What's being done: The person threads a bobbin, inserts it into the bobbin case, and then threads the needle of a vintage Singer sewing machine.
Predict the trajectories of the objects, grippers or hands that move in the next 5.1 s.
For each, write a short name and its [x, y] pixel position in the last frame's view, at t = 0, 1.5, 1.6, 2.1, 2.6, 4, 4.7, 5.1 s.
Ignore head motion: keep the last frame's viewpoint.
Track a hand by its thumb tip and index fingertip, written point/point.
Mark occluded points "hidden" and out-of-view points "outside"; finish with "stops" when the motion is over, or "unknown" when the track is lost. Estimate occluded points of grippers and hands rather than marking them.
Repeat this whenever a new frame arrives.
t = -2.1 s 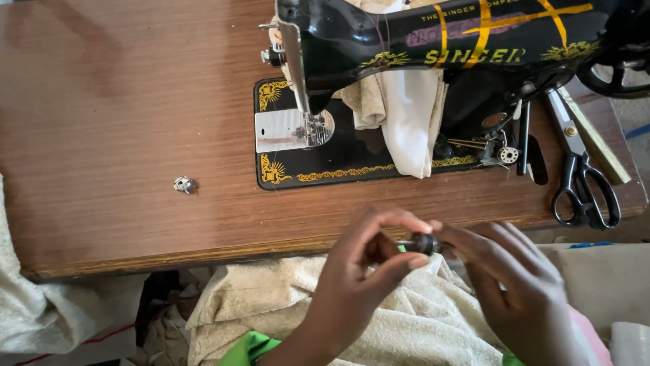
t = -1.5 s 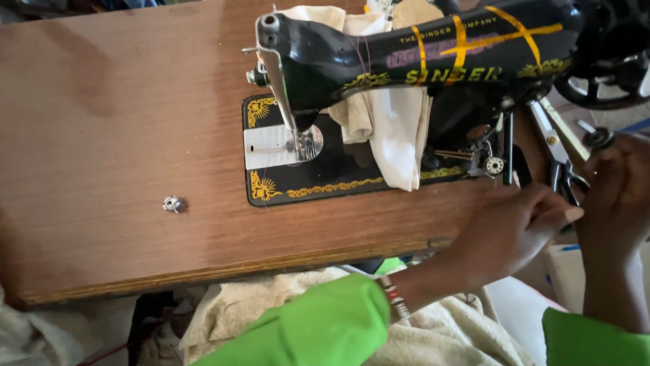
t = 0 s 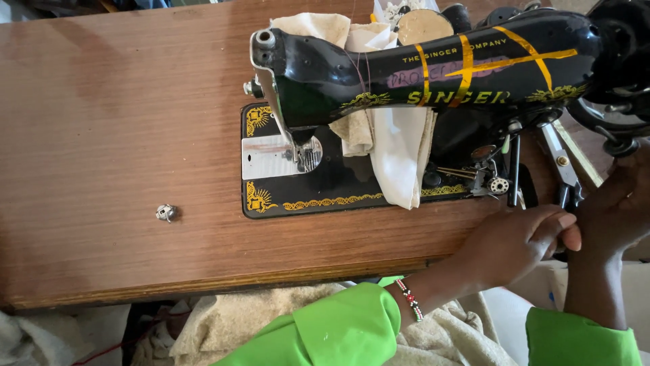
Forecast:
metal bobbin with dark thread: [620, 146] [238, 123] [182, 119] [451, 202] [509, 212] [618, 145] stops
thin metal rod: [606, 135] [525, 184] [551, 185] [510, 207] [492, 206] [602, 135] stops
left hand: [564, 216]/[569, 248] [245, 137]/[242, 111] [178, 136]/[171, 108] [451, 218]/[456, 186] [509, 249]/[500, 176] [540, 212]/[551, 234] [560, 226]/[575, 250] [566, 231]/[582, 258]
right hand: [635, 168]/[614, 156] [543, 189]/[552, 190] [568, 195]/[581, 194] [548, 207]/[544, 200] [537, 214]/[535, 209] [636, 158]/[618, 153] [635, 165]/[620, 155] [639, 166]/[616, 161]

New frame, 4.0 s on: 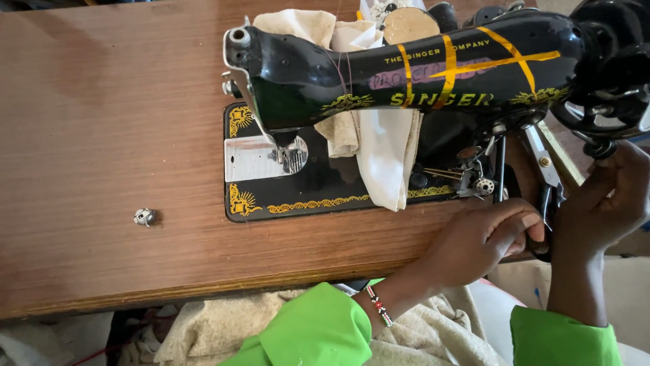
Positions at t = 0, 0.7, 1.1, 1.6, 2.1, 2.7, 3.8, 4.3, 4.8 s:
left hand: [522, 217]/[533, 239] [542, 230]/[557, 255] [548, 235]/[563, 262] [551, 232]/[569, 261] [553, 235]/[571, 262] [550, 239]/[565, 266] stops
right hand: [616, 161]/[598, 156] [616, 168]/[601, 158] [619, 169]/[597, 164] [617, 169]/[597, 164] [617, 169]/[596, 168] [619, 175]/[596, 171] [619, 167]/[596, 170] [614, 169]/[597, 168] [617, 173]/[598, 167]

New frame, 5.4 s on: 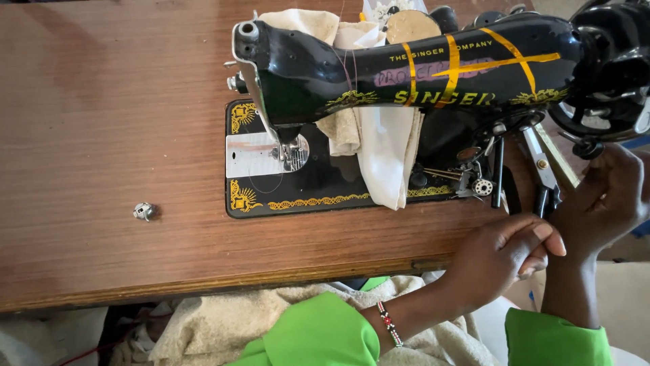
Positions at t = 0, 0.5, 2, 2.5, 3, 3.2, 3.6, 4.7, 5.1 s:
metal bobbin with dark thread: [587, 149] [586, 150] [590, 150] [593, 151] [592, 151] [592, 151] [591, 151] [595, 152] [527, 195]
thin metal rod: [572, 139] [571, 141] [574, 141] [576, 141] [576, 141] [575, 141] [575, 141] [578, 142] [508, 188]
left hand: [545, 229]/[561, 255] [543, 227]/[560, 253] [542, 227]/[560, 251] [541, 226]/[559, 250] [542, 226]/[558, 250] [544, 225]/[560, 249] [543, 225]/[560, 251] [544, 235]/[558, 259] [487, 240]/[477, 210]
right hand: [608, 175]/[590, 166] [607, 173]/[590, 164] [612, 169]/[590, 161] [611, 169]/[594, 173] [611, 168]/[591, 163] [612, 168]/[591, 164] [611, 166]/[591, 168] [614, 167]/[594, 162] [552, 199]/[534, 205]

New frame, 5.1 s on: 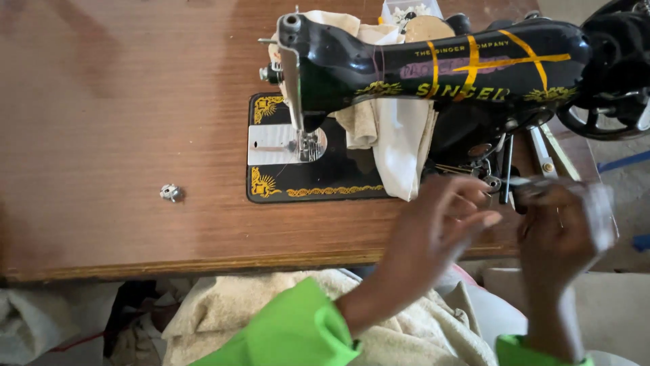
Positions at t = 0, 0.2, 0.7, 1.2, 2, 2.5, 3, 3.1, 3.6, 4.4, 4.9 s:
metal bobbin with dark thread: [532, 190] [438, 234] [284, 277] [233, 274] [140, 268] [53, 237] [119, 236] [142, 248] [210, 282] [205, 231] [192, 264]
thin metal rod: [514, 182] [421, 230] [320, 273] [271, 291] [319, 166] [323, 189] stops
silver bobbin case: [171, 192] [171, 192] [171, 192] [171, 192] [171, 192] [171, 192] [171, 192] [171, 192] [171, 192] [202, 233] [204, 259]
left hand: [495, 222]/[486, 196] [441, 252]/[440, 228] [281, 282]/[310, 268] [241, 286]/[250, 288] [121, 281]/[172, 228] [41, 251]/[66, 201] [124, 244]/[127, 229] [148, 258]/[155, 239] [164, 297]/[188, 251] [181, 246]/[186, 220] [179, 269]/[194, 243]
right hand: [555, 194]/[538, 199] [455, 235]/[450, 232] [341, 282]/[334, 273] [281, 301]/[279, 288] [322, 209]/[319, 189] [395, 277]/[392, 272] [478, 264]/[470, 277] [468, 260]/[476, 241] [210, 288]/[205, 275] [204, 244]/[208, 221] [202, 266]/[199, 256]

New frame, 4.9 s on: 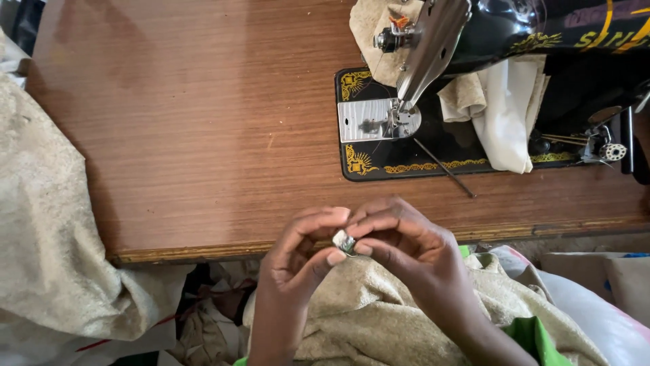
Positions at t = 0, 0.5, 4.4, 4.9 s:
metal bobbin with dark thread: [347, 244] [339, 246] [180, 157] [168, 162]
silver bobbin case: [342, 241] [338, 245] [181, 157] [171, 161]
left hand: [340, 249]/[343, 224] [336, 248]/[342, 237] [175, 168]/[173, 152] [171, 174]/[163, 155]
right hand: [358, 247]/[351, 236] [390, 267]/[366, 261] unknown

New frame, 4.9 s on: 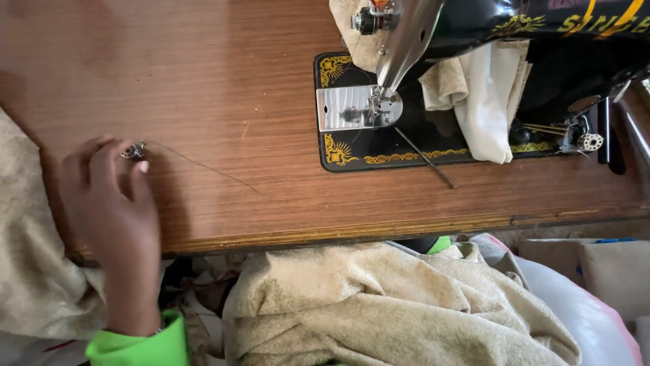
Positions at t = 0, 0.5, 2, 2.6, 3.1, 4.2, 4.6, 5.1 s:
dark needle thread: hidden hidden [482, 270] [478, 264] [483, 266] [510, 259] [470, 266] [439, 272]
left hand: [138, 166]/[128, 145] [338, 232]/[338, 208] [467, 280]/[472, 277] [457, 273]/[450, 232] [446, 258]/[451, 227] [369, 215]/[375, 202] [468, 317]/[457, 283] [381, 260]/[381, 261]

